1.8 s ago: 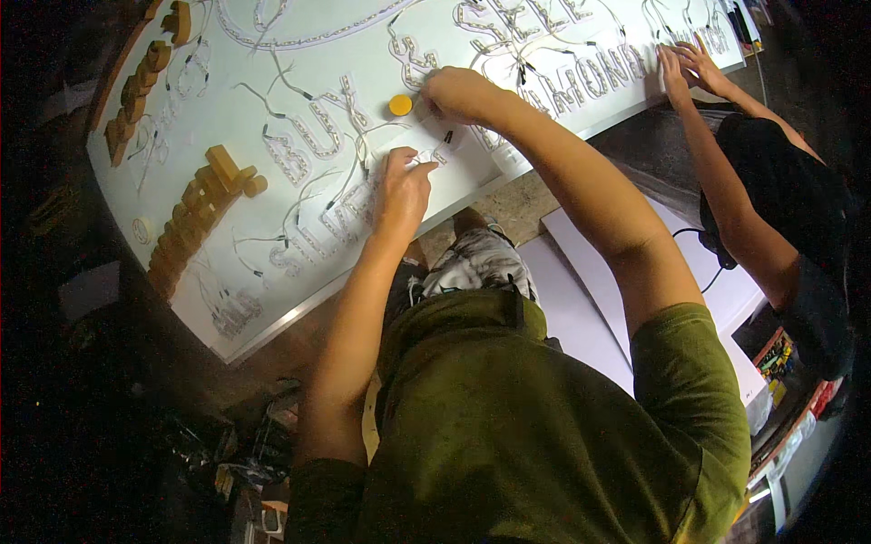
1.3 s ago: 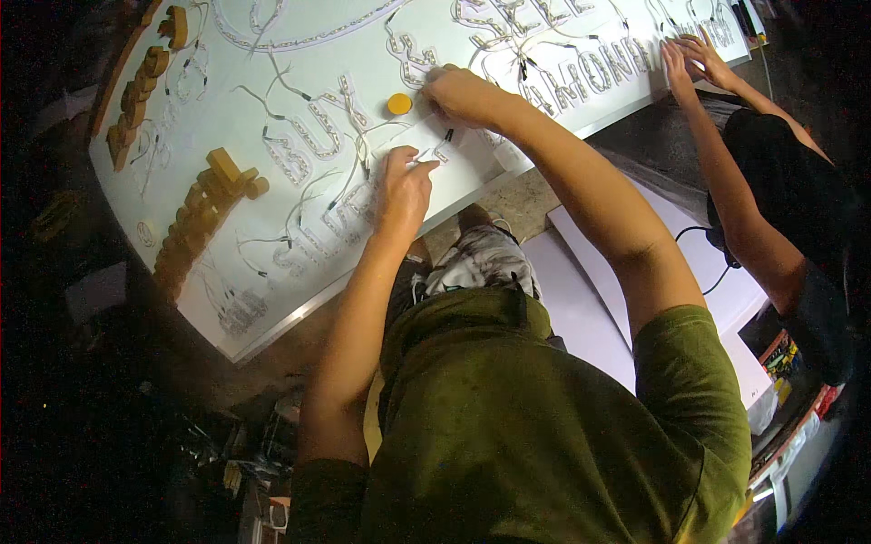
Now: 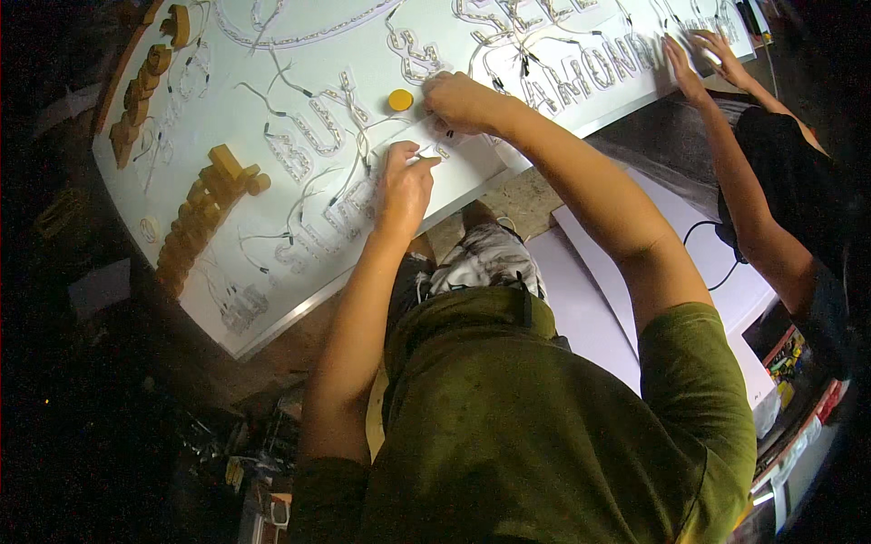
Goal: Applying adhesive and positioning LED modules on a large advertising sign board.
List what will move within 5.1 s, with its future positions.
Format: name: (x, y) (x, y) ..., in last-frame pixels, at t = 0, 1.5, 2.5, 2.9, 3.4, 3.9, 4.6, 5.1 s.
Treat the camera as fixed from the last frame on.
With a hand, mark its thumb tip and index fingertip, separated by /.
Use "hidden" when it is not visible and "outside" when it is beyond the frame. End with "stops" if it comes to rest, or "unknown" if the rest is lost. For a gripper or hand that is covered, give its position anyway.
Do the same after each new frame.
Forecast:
left hand: (423, 173)/(438, 158) (421, 171)/(435, 158) (426, 159)/(433, 140) (427, 157)/(433, 140) (422, 161)/(425, 143) (400, 195)/(401, 178) (391, 222)/(392, 205) (431, 175)/(444, 149)
right hand: (438, 122)/(437, 111) (444, 122)/(439, 120) (463, 162)/(452, 149) (456, 162)/(448, 143) (453, 154)/(455, 146) (451, 151)/(457, 149) (467, 213)/(475, 212) (557, 248)/(559, 252)

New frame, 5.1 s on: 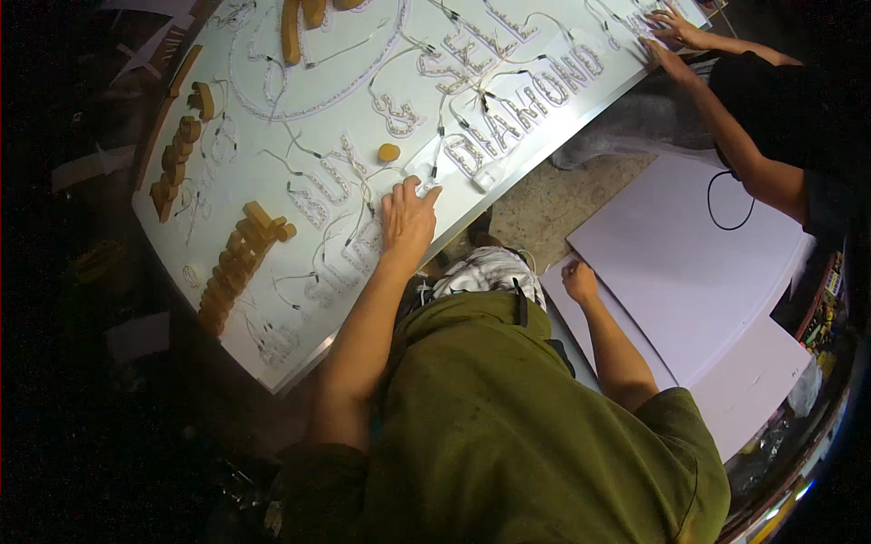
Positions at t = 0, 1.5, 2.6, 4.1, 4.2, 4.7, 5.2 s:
left hand: (428, 212)/(436, 188) (349, 341)/(348, 336) (344, 330)/(331, 318) (385, 267)/(379, 240) (392, 262)/(386, 233) (400, 253)/(394, 223) (400, 252)/(392, 221)
right hand: (562, 266)/(566, 270) (499, 290)/(505, 286) (443, 210)/(433, 191) (428, 235)/(429, 213) (429, 234)/(428, 213) stops

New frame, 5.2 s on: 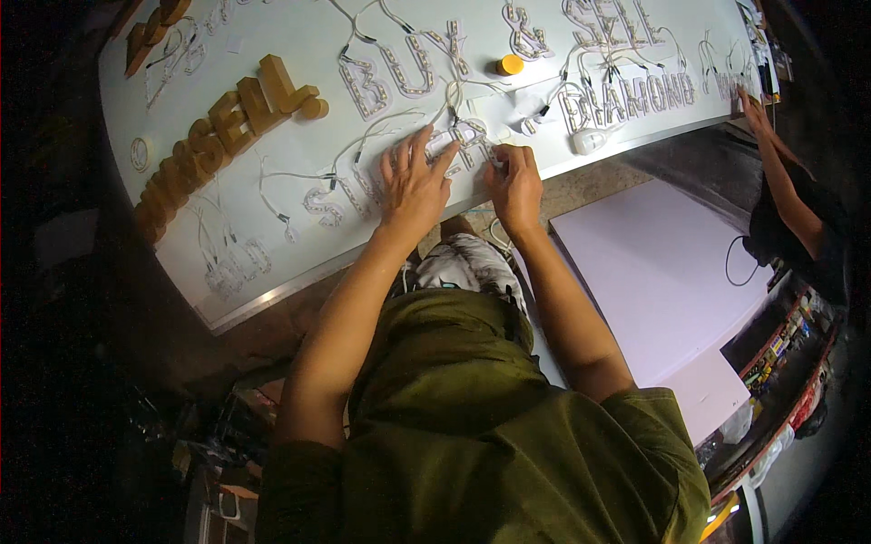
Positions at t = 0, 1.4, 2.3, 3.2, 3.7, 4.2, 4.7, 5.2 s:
left hand: (445, 182)/(456, 143) (442, 181)/(454, 144) (457, 163)/(451, 143) (459, 162)/(461, 134) (459, 164)/(465, 138) stops

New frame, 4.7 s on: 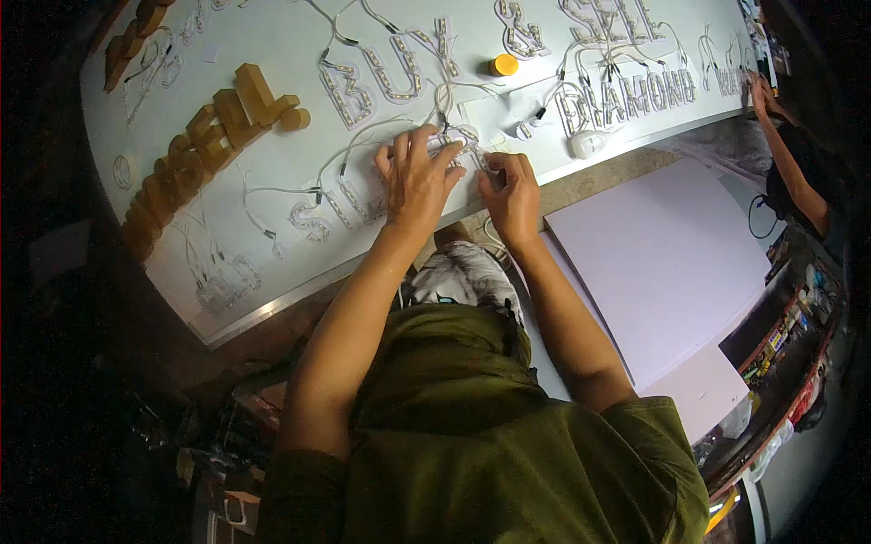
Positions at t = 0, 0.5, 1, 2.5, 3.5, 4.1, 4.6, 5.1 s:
white glue bottle with long thin nozzle: (588, 143) (588, 143) (588, 143) (588, 143) (571, 137) (564, 191) (522, 251) (517, 249)
LED strip letter R: (465, 148) (465, 146) (465, 147) (463, 145) (454, 143) stops
left hand: (459, 174)/(459, 146) (457, 172)/(457, 144) (457, 169)/(456, 142) (455, 166)/(475, 157) (447, 164)/(466, 155) stops
right hand: (482, 175)/(490, 158) (482, 174)/(489, 158) (482, 174)/(490, 158) (498, 177)/(507, 160) (565, 126)/(576, 139) (548, 190)/(553, 187) (507, 251)/(516, 236) (503, 249)/(513, 233)

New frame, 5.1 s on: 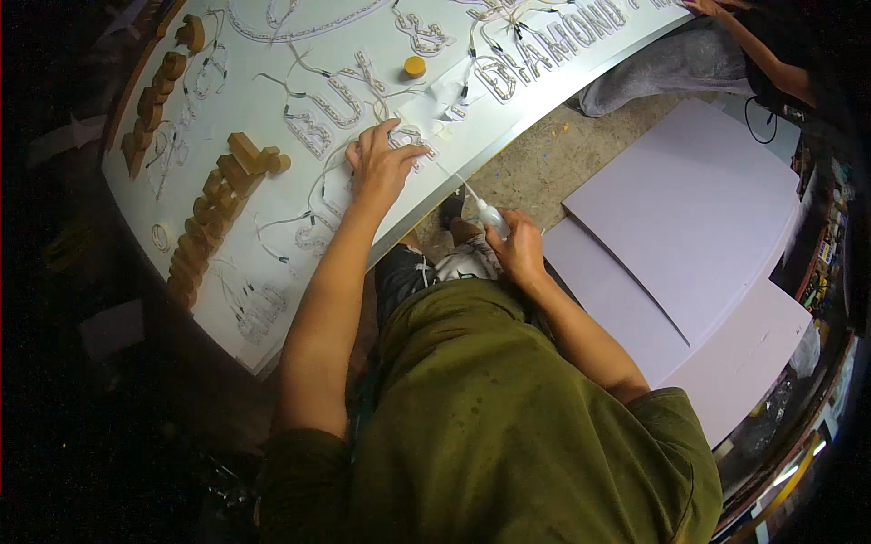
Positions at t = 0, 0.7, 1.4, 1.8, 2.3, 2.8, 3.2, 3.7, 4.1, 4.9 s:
white glue bottle with long thin nozzle: (494, 222) (492, 216) (494, 214) (492, 221) (485, 223) (485, 222) (486, 222) (487, 220) (489, 219) (496, 148)
right hand: (489, 228)/(496, 212) (488, 223)/(496, 208) (488, 221)/(498, 208) (488, 228)/(495, 213) (482, 231)/(486, 214) (483, 231)/(485, 213) (485, 232)/(488, 213) (484, 228)/(487, 211) (485, 228)/(489, 210) (493, 156)/(505, 142)

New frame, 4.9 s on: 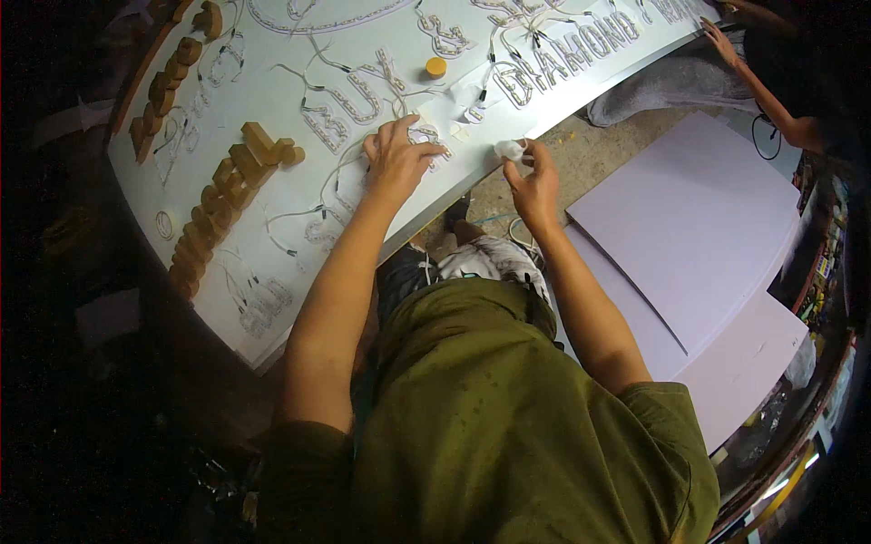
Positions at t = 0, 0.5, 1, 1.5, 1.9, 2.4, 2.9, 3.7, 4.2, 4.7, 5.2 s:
left hand: (429, 162)/(440, 153) (428, 164)/(440, 153) (431, 163)/(442, 151) (431, 164)/(442, 152) (432, 163)/(439, 147) (420, 183)/(428, 171) (419, 199)/(393, 164) (418, 192)/(398, 162) (416, 196)/(401, 168) stops
right hand: (506, 159)/(517, 145) (502, 168)/(517, 150) (469, 196)/(455, 159) (470, 188)/(452, 156) (468, 186)/(453, 157) (467, 185)/(454, 158) (468, 187)/(455, 155) (445, 200)/(433, 170) (442, 206)/(434, 170) stops

